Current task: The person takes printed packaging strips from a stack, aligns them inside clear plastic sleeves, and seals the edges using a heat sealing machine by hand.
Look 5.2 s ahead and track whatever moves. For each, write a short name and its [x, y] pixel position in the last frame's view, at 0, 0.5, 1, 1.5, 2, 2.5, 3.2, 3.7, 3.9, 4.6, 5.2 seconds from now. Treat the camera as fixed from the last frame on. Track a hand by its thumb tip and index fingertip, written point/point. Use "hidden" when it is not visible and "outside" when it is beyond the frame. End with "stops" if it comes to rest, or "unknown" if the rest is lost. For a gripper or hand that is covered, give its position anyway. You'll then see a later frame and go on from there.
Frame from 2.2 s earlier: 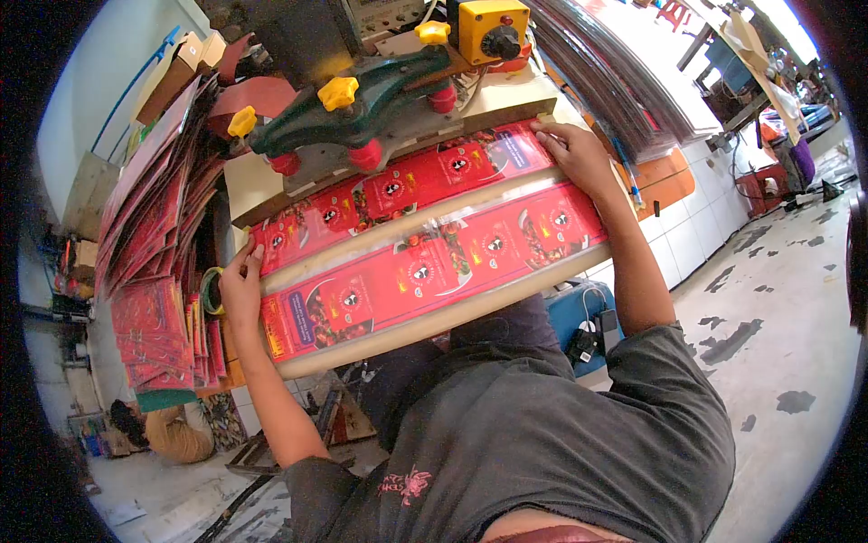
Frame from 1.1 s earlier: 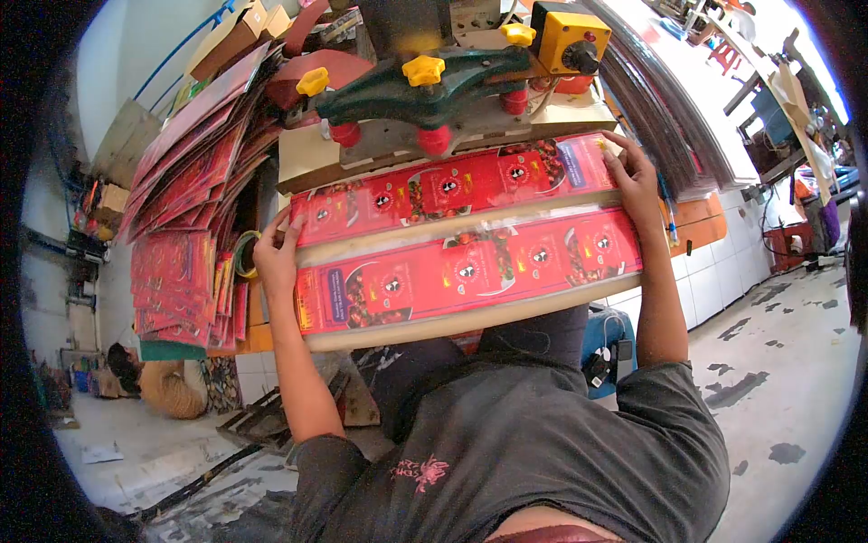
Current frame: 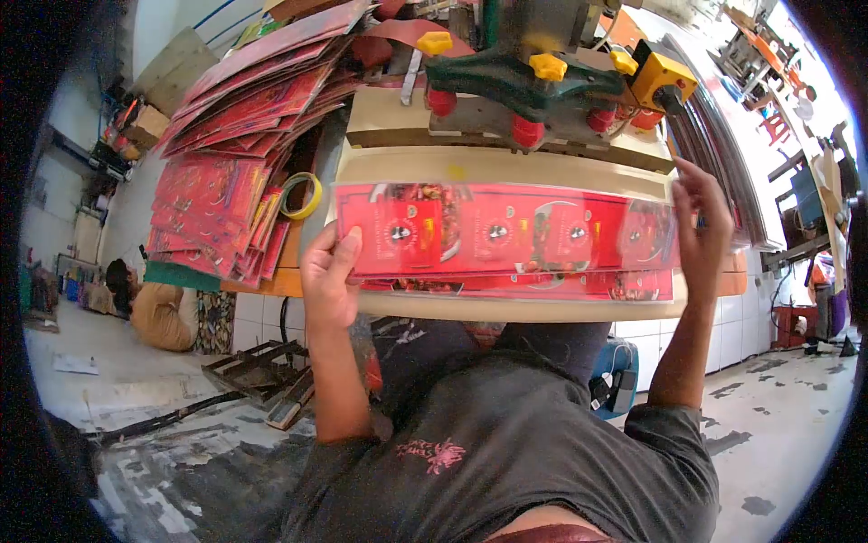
red printed strip in clear sleeve: [509, 231] [513, 256] [536, 237] [521, 243] [475, 256] [474, 282] [454, 290] [450, 262] [438, 233] [445, 223] [489, 236]
thin clear plastic offcut: hidden hidden hidden [446, 155] [611, 231] [722, 224] [588, 273] [726, 232] [765, 242] hidden hidden
left hand: [351, 234]/[361, 216] [354, 254]/[361, 223] [361, 252]/[365, 222] [360, 250]/[367, 232] [300, 260]/[302, 239] [262, 245]/[267, 232] [252, 247]/[254, 231] [227, 262]/[224, 240] [224, 264]/[225, 244] [249, 260]/[250, 244] [259, 255]/[265, 235]
right hand: [679, 190]/[682, 163] [383, 202]/[378, 171] [364, 195]/[368, 181] [454, 86]/[469, 82] [692, 185]/[675, 187] [747, 233]/[748, 227] [599, 280]/[602, 271] [759, 230]/[758, 237] [776, 248]/[775, 252] [677, 263]/[679, 261] [667, 239]/[669, 222]

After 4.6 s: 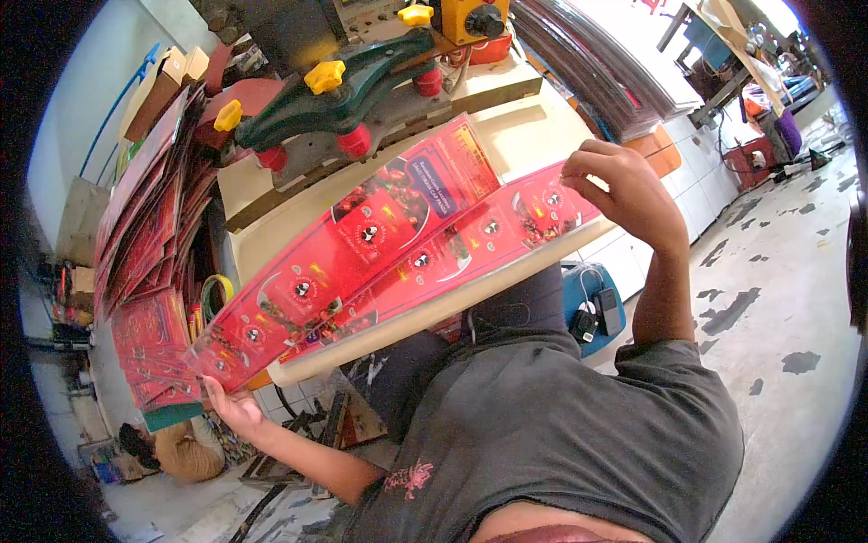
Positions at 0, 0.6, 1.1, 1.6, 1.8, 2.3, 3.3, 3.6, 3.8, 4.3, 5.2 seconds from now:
red printed strip in clear sleeve: [349, 252] [364, 261] [269, 282] [165, 279] [113, 201] [136, 194] [139, 175] [144, 160] [144, 159] [139, 165] [140, 152]
left hand: [206, 377]/[201, 362] [209, 370]/[207, 349] [220, 358]/[217, 331] [125, 333]/[119, 319] [82, 259]/[85, 248] [129, 196]/[111, 230] [134, 176]/[118, 194] [134, 173]/[131, 188] [138, 168]/[123, 185] [137, 169]/[125, 181] [165, 139]/[162, 122]
right hand: [572, 185]/[575, 181] [547, 167]/[544, 146] [501, 194]/[484, 196] [471, 228]/[469, 237] [463, 236]/[466, 242] [470, 239]/[471, 243] [473, 242]/[472, 242] [471, 244]/[470, 240] [468, 244]/[468, 240] [473, 248]/[474, 242] [475, 249]/[475, 245]

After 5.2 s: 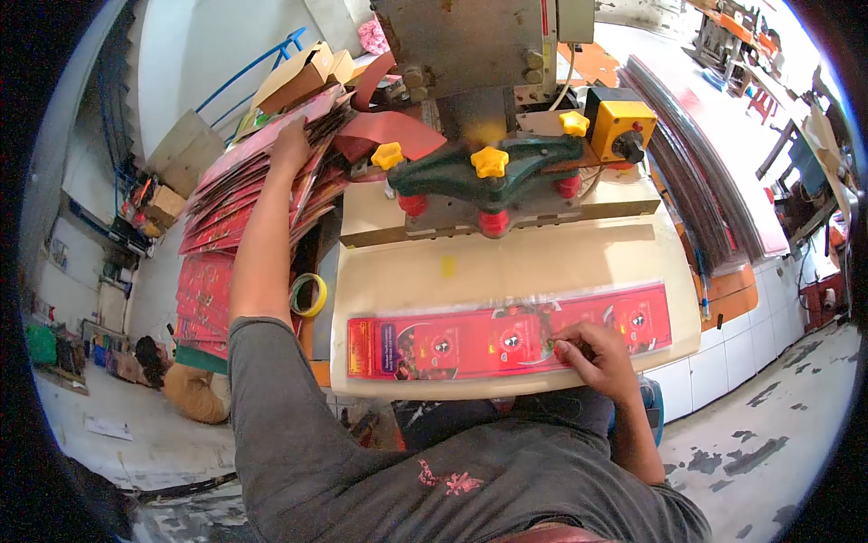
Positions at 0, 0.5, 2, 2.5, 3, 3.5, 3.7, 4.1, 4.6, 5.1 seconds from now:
red printed strip in clear sleeve: [509, 339] [509, 339] [513, 337] [511, 340] [514, 346] [510, 327] [516, 314] [528, 305] [526, 294] [528, 291]
left hand: [304, 131]/[305, 114] [305, 131]/[300, 116] [364, 357]/[349, 347] [350, 362]/[346, 358] [337, 362]/[333, 357] [336, 360]/[321, 316] [309, 336]/[315, 319] [304, 320]/[311, 313] [308, 331]/[310, 318] [310, 334]/[310, 321]
right hand: [561, 347]/[563, 343] [563, 348]/[565, 343] [668, 308]/[671, 310] [680, 307]/[675, 302] [704, 302]/[697, 284] [692, 296]/[685, 283] [696, 294]/[687, 281] [686, 314]/[684, 284] [699, 302]/[687, 300] [699, 300]/[685, 314]

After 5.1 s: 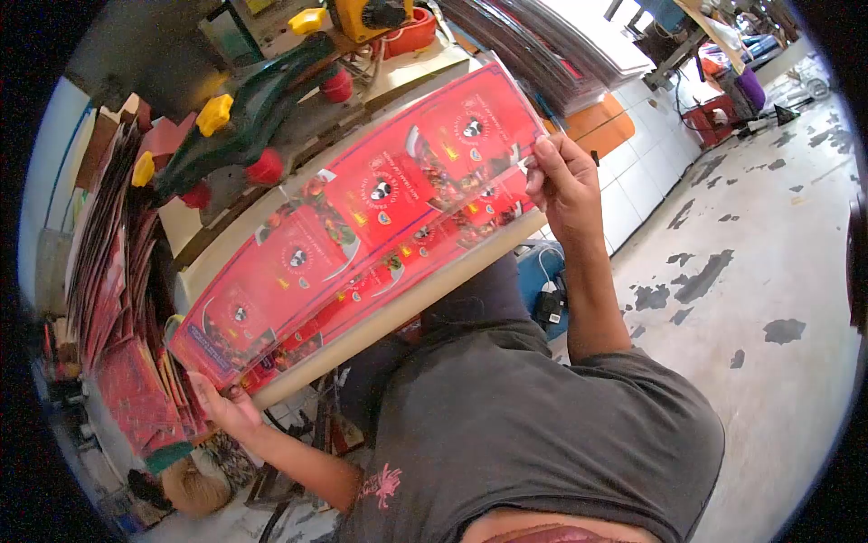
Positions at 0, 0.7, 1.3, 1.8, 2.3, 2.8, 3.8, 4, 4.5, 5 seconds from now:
red printed strip in clear sleeve: [346, 217] [321, 256] [312, 259] [311, 263] [310, 267] [313, 267] [333, 222] [323, 203] [321, 191] [312, 200]
left hand: [192, 376]/[190, 363] [183, 377]/[193, 357] [192, 379]/[206, 377] [192, 383]/[202, 381] [192, 388]/[202, 385] [194, 392]/[200, 389] [205, 317]/[203, 306] [200, 299]/[197, 289] stops
right hand: [547, 140]/[536, 162] [554, 176]/[549, 138] [559, 159]/[547, 139] [552, 146]/[529, 143] [543, 151]/[525, 154] [545, 158]/[528, 144] [494, 126]/[493, 118] [471, 114]/[469, 104] [461, 106]/[457, 100] [461, 108]/[459, 102]

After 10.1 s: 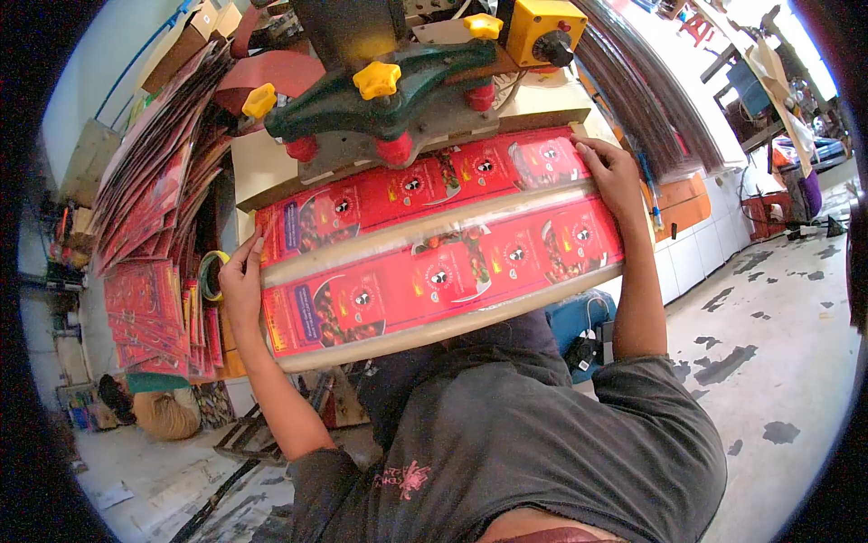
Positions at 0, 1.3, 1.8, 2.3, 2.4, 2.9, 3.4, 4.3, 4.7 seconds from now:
red printed strip in clear sleeve: [414, 186] [419, 195] [440, 261] [407, 276] [411, 278] [401, 304] [417, 296] [361, 283] [352, 280]
thin clear plastic offcut: hidden hidden hidden hidden hidden hidden [238, 349] [647, 157] [528, 234]
left hand: [258, 243]/[254, 234] [245, 252]/[242, 241] [274, 346]/[267, 322] [270, 351]/[256, 319] [275, 354]/[262, 322] [286, 357]/[266, 325] [288, 355]/[270, 329] [192, 387]/[187, 374] [181, 391]/[173, 375]
right hand: [582, 148]/[578, 141] [597, 154]/[591, 134] [634, 195]/[630, 164] [362, 260]/[346, 227] [292, 293]/[276, 258] [229, 303]/[226, 291] [231, 303]/[233, 294] [702, 144]/[704, 144] [561, 203]/[571, 181]

